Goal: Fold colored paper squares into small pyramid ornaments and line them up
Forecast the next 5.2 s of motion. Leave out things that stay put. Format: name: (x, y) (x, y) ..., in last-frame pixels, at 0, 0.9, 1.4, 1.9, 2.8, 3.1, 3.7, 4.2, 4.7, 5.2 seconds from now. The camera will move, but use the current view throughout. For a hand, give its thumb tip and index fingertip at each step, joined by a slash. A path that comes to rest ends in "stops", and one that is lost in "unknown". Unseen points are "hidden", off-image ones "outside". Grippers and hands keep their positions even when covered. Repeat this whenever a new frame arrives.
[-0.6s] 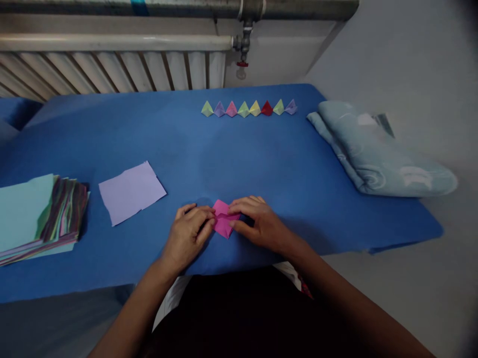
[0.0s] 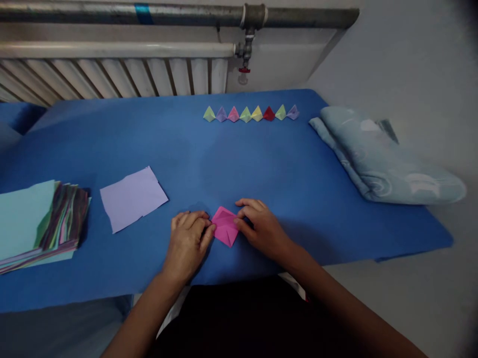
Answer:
left hand: (214, 225)/(213, 227) (213, 222)/(218, 214) (218, 239)/(226, 228) (218, 230)/(222, 227) (213, 227)/(215, 227) (212, 226)/(212, 227) (212, 222)/(209, 226) (213, 221)/(209, 226) (209, 225)/(206, 224) (214, 228)/(223, 226)
right hand: (237, 217)/(237, 223) (243, 216)/(241, 217) (245, 217)/(239, 216) (235, 220)/(228, 223) (228, 225)/(227, 228) (227, 223)/(227, 226) (224, 217)/(227, 223) (223, 220)/(227, 223) (222, 209)/(228, 212) (237, 211)/(236, 214)

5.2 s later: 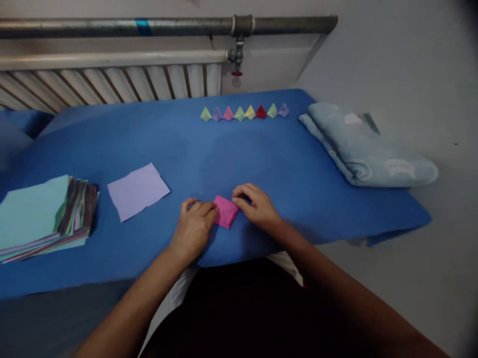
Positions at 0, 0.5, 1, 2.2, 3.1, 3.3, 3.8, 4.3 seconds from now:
magenta folded paper: (226, 212) (223, 212) (220, 195) (220, 199) (222, 202) stops
left hand: (213, 213)/(221, 212) (215, 202)/(222, 199) (216, 200)/(204, 202) (214, 195)/(217, 198) (214, 210)/(217, 210) (214, 206)/(213, 209) (215, 203)/(210, 209) (217, 202)/(209, 209)
right hand: (233, 198)/(233, 201) (247, 205)/(245, 209) (245, 203)/(245, 200) (223, 196)/(219, 198) (234, 205)/(231, 207) (234, 203)/(233, 206) (234, 201)/(236, 206) (236, 202)/(238, 206)

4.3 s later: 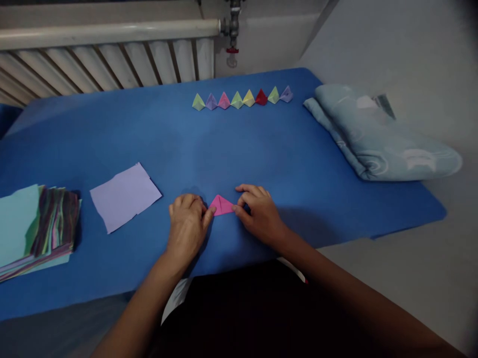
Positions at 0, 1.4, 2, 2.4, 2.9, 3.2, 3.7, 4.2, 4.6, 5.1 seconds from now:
left hand: (214, 207)/(206, 213) (210, 210)/(205, 214) (211, 208)/(204, 214) (215, 201)/(202, 207) (213, 193)/(204, 197) (231, 227)/(229, 201) (231, 237)/(222, 208) (233, 235)/(221, 209) (233, 232)/(224, 210) (218, 206)/(224, 199)
right hand: (236, 205)/(238, 210) (221, 207)/(223, 212) (220, 206)/(224, 211) (221, 203)/(223, 205) (222, 201)/(222, 200) (224, 201)/(222, 202) (219, 191)/(221, 192) (232, 229)/(227, 209) (241, 230)/(235, 210) (261, 225)/(253, 215)

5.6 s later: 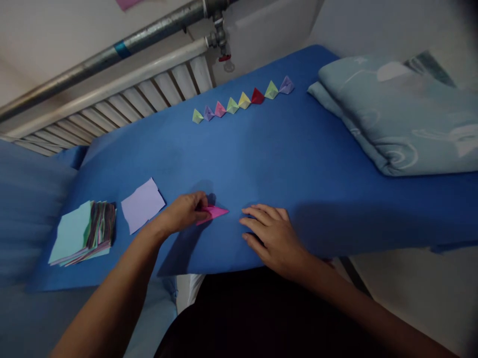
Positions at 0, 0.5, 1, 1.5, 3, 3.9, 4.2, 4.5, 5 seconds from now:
magenta folded paper: (212, 214) (214, 221) (221, 227) (222, 226) (229, 238) (228, 229) (230, 221) (229, 221) (228, 228)
left hand: (209, 214)/(204, 210) (210, 216)/(208, 218) (218, 221)/(215, 222) (216, 221)/(216, 222) (227, 232)/(220, 234) (221, 225)/(212, 216) (222, 235)/(220, 228) (220, 229)/(220, 227) (221, 227)/(218, 229)
right hand: (245, 232)/(238, 223) (227, 221)/(224, 223) (226, 223)/(228, 222) (227, 220)/(224, 222) (238, 230)/(231, 231) (235, 225)/(234, 229) (234, 220)/(233, 222) (232, 225)/(230, 221) (231, 227)/(229, 218)

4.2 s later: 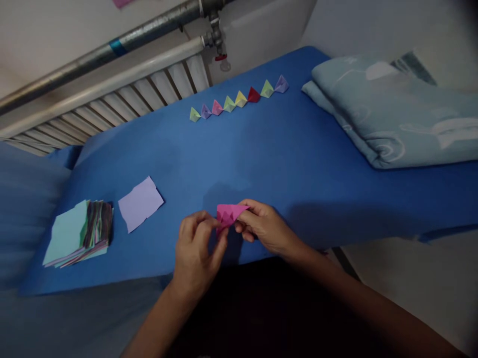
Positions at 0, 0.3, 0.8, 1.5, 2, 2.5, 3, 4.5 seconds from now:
magenta folded paper: (229, 215) (228, 215) (228, 222) (224, 223) (226, 213) (228, 215) (225, 209) (217, 200)
left hand: (222, 228)/(220, 222) (220, 223)/(220, 221) (221, 221)/(218, 223) (217, 219)/(213, 217) (226, 228)/(226, 225) (226, 228)/(226, 223) (220, 217)/(220, 220) (217, 206)/(218, 211)
right hand: (234, 215)/(233, 216) (232, 219)/(229, 215) (230, 221)/(228, 212) (229, 218)/(225, 210) (228, 216)/(224, 205) (230, 219)/(221, 208) (228, 213)/(219, 196) (222, 200)/(219, 202)

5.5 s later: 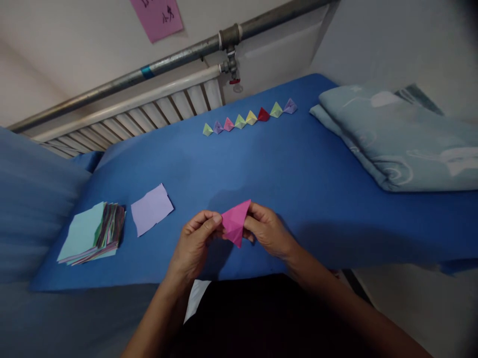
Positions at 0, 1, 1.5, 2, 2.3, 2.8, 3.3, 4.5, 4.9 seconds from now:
magenta folded paper: (235, 222) (235, 212) (228, 212) (227, 212) (224, 213) (212, 222) (211, 226) (218, 209) (220, 214)
left hand: (221, 214)/(221, 221) (232, 228)/(228, 231) (223, 214)/(222, 218) (221, 213)/(220, 218) (217, 213)/(217, 217) (216, 218)/(212, 211) (222, 226)/(215, 220) (215, 213)/(214, 216) (215, 211)/(215, 211)
right hand: (237, 218)/(232, 217) (237, 211)/(234, 215) (232, 214)/(235, 224) (231, 215)/(237, 224) (227, 219)/(229, 227) (229, 214)/(222, 213) (226, 221)/(221, 225) (224, 213)/(222, 212) (228, 210)/(224, 210)

